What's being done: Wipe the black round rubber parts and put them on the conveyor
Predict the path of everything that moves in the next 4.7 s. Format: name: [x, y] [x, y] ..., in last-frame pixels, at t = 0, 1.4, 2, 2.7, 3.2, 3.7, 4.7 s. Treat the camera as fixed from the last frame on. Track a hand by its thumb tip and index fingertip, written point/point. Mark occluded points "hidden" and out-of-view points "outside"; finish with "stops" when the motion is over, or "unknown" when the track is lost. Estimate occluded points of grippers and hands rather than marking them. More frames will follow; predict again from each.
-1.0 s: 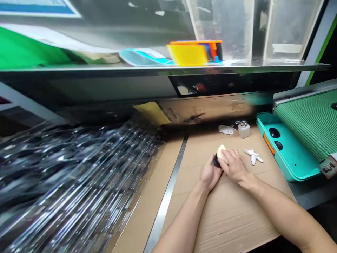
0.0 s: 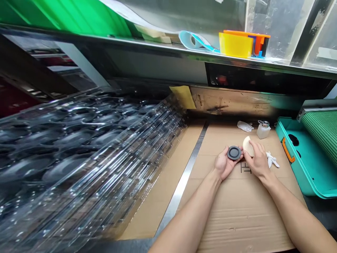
black round rubber part: [234, 153] hidden [233, 155] [228, 150] [240, 163] [241, 164] [232, 156]
cream half-round sponge: [247, 145] [234, 155] [250, 147] [249, 159] stops
small white cloth: [272, 160] [272, 160] [272, 160] [265, 149] [240, 152] [245, 154] [259, 162]
left hand: [228, 146]/[237, 146] [232, 147]/[239, 148] [229, 146]/[236, 144] [222, 143]/[235, 144] [237, 146]/[244, 163] [244, 149]/[246, 167] [231, 147]/[239, 153]
right hand: [245, 151]/[246, 141] [237, 154]/[238, 147] [250, 147]/[251, 143] [264, 150]/[265, 153] [242, 156]/[240, 158] [245, 158]/[246, 163] [258, 146]/[257, 150]

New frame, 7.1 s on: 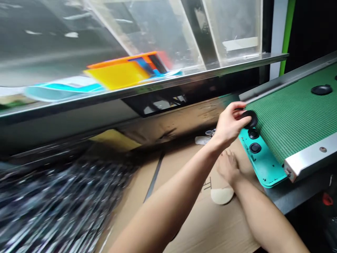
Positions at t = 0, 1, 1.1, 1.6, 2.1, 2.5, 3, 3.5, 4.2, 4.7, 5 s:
black round rubber part: [249, 119] [187, 179] [183, 181] [182, 179] [185, 177] [183, 182] [184, 179] [188, 177] stops
cream half-round sponge: [222, 195] [197, 162] [189, 174] [186, 170] [189, 164] [188, 174] [193, 175] [197, 175] [193, 175] [191, 165] [192, 167]
left hand: [249, 118]/[247, 106] [186, 173]/[188, 170] [182, 171]/[187, 169] [182, 171]/[184, 169] [184, 170]/[187, 169] [185, 169]/[192, 165] [178, 168]/[188, 164] [181, 169]/[191, 165] [184, 169]/[192, 167] stops
right hand: [219, 159]/[218, 156] [191, 173]/[193, 165] [184, 185]/[184, 176] [183, 180]/[182, 173] [184, 181]/[184, 173] [184, 181]/[184, 172] [190, 179]/[191, 170] [194, 176]/[195, 174] [192, 175]/[192, 170] [190, 171]/[196, 166] [193, 170]/[198, 165]

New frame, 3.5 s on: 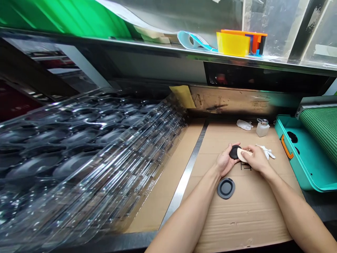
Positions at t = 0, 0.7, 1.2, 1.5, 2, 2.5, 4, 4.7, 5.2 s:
black round rubber part: [235, 152] [234, 154] [235, 153] [234, 153] [228, 149] [225, 146] [229, 149] [233, 155] [234, 155]
cream half-round sponge: [242, 154] [238, 153] [238, 144] [239, 146] [241, 148] [244, 159] stops
small white cloth: [267, 153] [267, 153] [267, 153] [267, 153] [267, 153] [259, 144] [239, 143] [239, 151] [241, 152]
left hand: [231, 143]/[239, 143] [232, 145]/[240, 146] [231, 145]/[239, 144] [231, 145]/[239, 145] [222, 142]/[229, 140] [221, 141]/[226, 138] [222, 140]/[235, 147] [231, 141]/[238, 156] [233, 140]/[239, 156]
right hand: [241, 154]/[240, 153] [240, 152]/[238, 148] [238, 148]/[239, 146] [240, 148]/[241, 146] [242, 147]/[243, 146] [260, 144]/[259, 146] [240, 143]/[240, 143] [238, 150]/[236, 152] [239, 151]/[237, 152]

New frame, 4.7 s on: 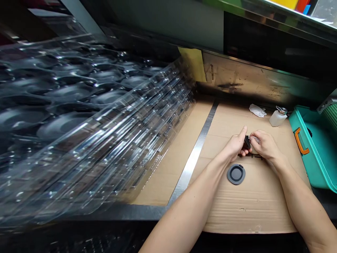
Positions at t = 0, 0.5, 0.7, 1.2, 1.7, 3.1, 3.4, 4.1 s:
black round rubber part: [246, 143] [248, 142] [247, 143] [249, 144] [251, 146] [244, 138] [243, 137] [254, 144]
small white cloth: [255, 139] [257, 140] [254, 140] hidden hidden [267, 138] [275, 138] [282, 148]
left hand: [247, 127]/[252, 144] [249, 127]/[253, 144] [248, 127]/[254, 143] [251, 128]/[253, 147] [253, 129]/[253, 148] [239, 127]/[251, 141] [236, 126]/[249, 137] [255, 150]/[245, 122]
right hand: [252, 138]/[249, 139] [253, 139]/[250, 140] [255, 138]/[252, 140] [253, 139]/[253, 144] [254, 141]/[254, 146] [264, 138]/[261, 140] [274, 138]/[271, 139] [252, 150]/[253, 139]

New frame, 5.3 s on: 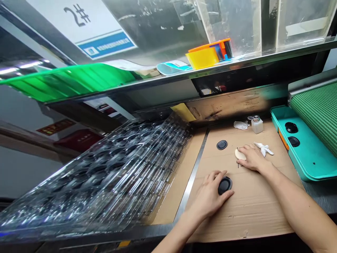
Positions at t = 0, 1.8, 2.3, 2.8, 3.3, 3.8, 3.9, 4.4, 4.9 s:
black round rubber part: [225, 186] hidden [212, 167] stops
black round rubber part: [294, 141] [294, 141] [273, 142] [248, 144] [231, 149] [229, 148] [227, 150] [231, 149] [231, 150]
cream half-round sponge: [240, 155] hidden hidden hidden [232, 145] [233, 139] [230, 146] [236, 143] [234, 145]
left hand: [230, 186]/[226, 168] [258, 147]/[260, 136] [293, 147]/[297, 143] [248, 141]/[244, 140] [229, 144]/[234, 141] [228, 143]/[233, 142] [229, 143]/[234, 141] [229, 146]/[236, 140] [229, 146]/[237, 140]

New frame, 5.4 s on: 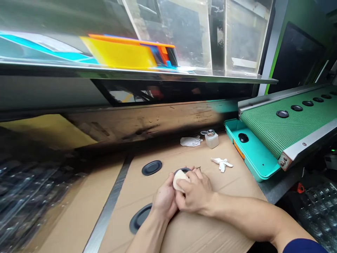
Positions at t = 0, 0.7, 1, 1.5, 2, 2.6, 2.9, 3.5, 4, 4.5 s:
black round rubber part: [182, 173] [176, 176] [176, 176] [181, 180] [184, 177] [182, 179] [184, 177] [179, 176] [178, 181] [184, 182]
cream half-round sponge: [180, 179] [191, 168] [194, 167] [186, 170] [190, 165] [187, 169] [188, 164] [194, 165] [201, 174] hidden
small white cloth: [222, 164] [222, 164] [222, 164] [222, 164] [222, 164] [222, 164] [222, 164] [222, 164] [206, 156] [182, 173]
left hand: [176, 173]/[188, 163] [164, 172]/[178, 166] [162, 172]/[176, 165] [177, 168]/[190, 162] [175, 170]/[186, 164] [178, 171]/[188, 163] [178, 171]/[190, 164] [171, 171]/[180, 164] [164, 170]/[182, 169] [178, 171]/[192, 176]
right hand: [181, 184]/[183, 179] [186, 176]/[189, 164] [186, 176]/[190, 164] [184, 174]/[186, 166] [187, 172]/[190, 164] [186, 170]/[192, 163] [185, 170]/[193, 163] [190, 168]/[198, 161] [207, 157]/[208, 160] [189, 174]/[189, 178]

